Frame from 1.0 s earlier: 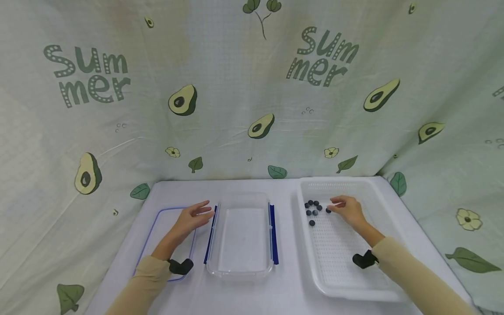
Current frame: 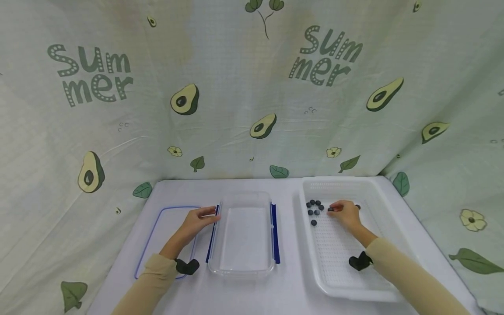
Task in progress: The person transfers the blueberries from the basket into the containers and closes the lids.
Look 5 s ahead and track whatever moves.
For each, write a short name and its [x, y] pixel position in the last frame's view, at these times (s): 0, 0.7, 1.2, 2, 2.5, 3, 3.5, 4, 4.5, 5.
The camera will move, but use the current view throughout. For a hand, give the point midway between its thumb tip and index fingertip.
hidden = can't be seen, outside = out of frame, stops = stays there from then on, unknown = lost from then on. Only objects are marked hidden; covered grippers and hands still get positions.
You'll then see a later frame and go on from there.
blueberry: [330, 210] [332, 204] [331, 195] [319, 188] [305, 183] [286, 180] [266, 183] [251, 185] [239, 193] [234, 200]
right hand: [334, 213] [336, 207] [334, 198] [323, 191] [308, 185] [288, 183] [267, 185] [252, 188] [239, 197] [234, 203]

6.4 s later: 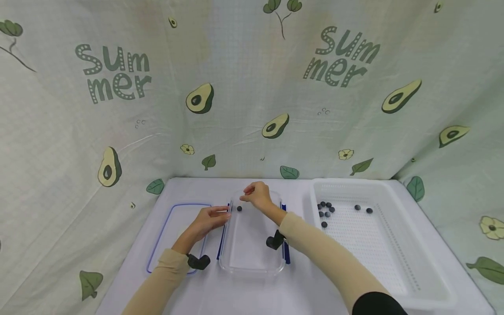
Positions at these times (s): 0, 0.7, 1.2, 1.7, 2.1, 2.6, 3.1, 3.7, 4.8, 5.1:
right hand: [243, 197] [246, 181] [259, 173] [277, 169] [295, 170] [315, 176] [327, 190] [330, 205] [329, 226] [329, 227]

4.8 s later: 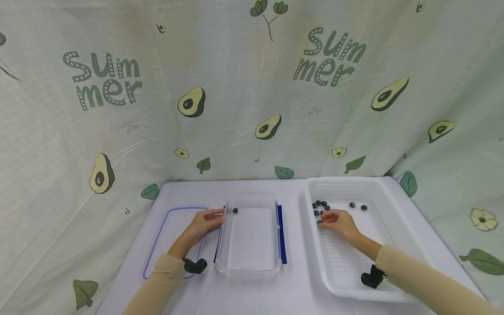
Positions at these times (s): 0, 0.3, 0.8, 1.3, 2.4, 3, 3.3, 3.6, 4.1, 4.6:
blueberry: [320, 222] [319, 222] [320, 223] [320, 217] [323, 196] [320, 181] [311, 177] [300, 175] [278, 173] [258, 182]
right hand: [324, 225] [323, 226] [323, 226] [323, 221] [328, 198] [325, 183] [316, 178] [306, 176] [284, 175] [263, 185]

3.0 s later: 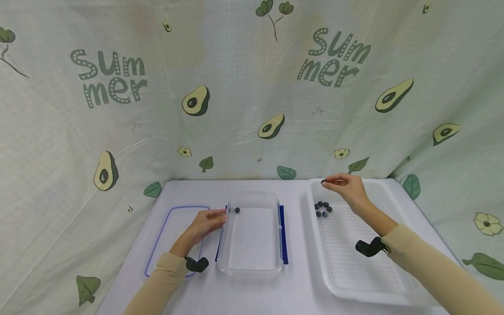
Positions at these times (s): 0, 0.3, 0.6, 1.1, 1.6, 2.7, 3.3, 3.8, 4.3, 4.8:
blueberry: [324, 181] [315, 177] [303, 174] [281, 172] [262, 180] [238, 196] [232, 201] [230, 207] [236, 232] [236, 232]
right hand: [328, 183] [319, 178] [309, 176] [287, 175] [266, 184] [242, 201] [236, 207] [235, 213] [234, 213] [236, 207]

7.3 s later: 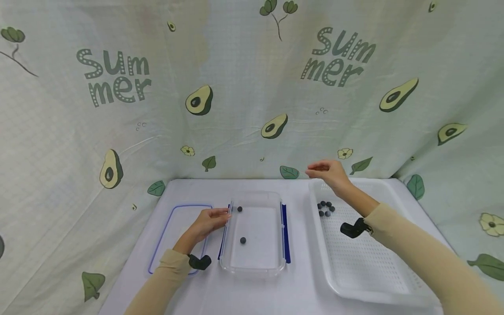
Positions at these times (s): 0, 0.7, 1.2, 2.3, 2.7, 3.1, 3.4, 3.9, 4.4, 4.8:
blueberry: [328, 214] [328, 214] [328, 214] [327, 212] [328, 207] [329, 199] [325, 190] [310, 181] [285, 180] [269, 184]
right hand: [311, 171] [328, 192] [333, 204] [332, 215] [334, 209] [333, 200] [330, 192] [314, 181] [288, 182] [270, 186]

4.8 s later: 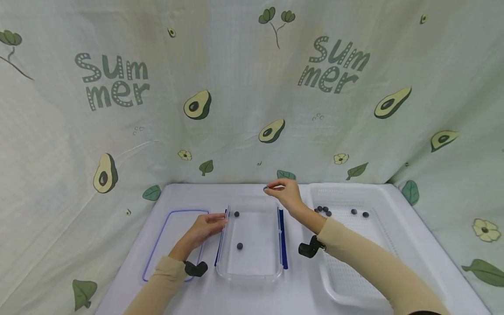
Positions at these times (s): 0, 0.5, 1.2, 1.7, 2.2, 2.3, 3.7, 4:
blueberry: [266, 188] [252, 194] [242, 204] [239, 205] [236, 208] [234, 215] [234, 223] [234, 223]
right hand: [267, 190] [252, 196] [243, 206] [239, 207] [237, 209] [237, 209] [277, 171] [297, 172]

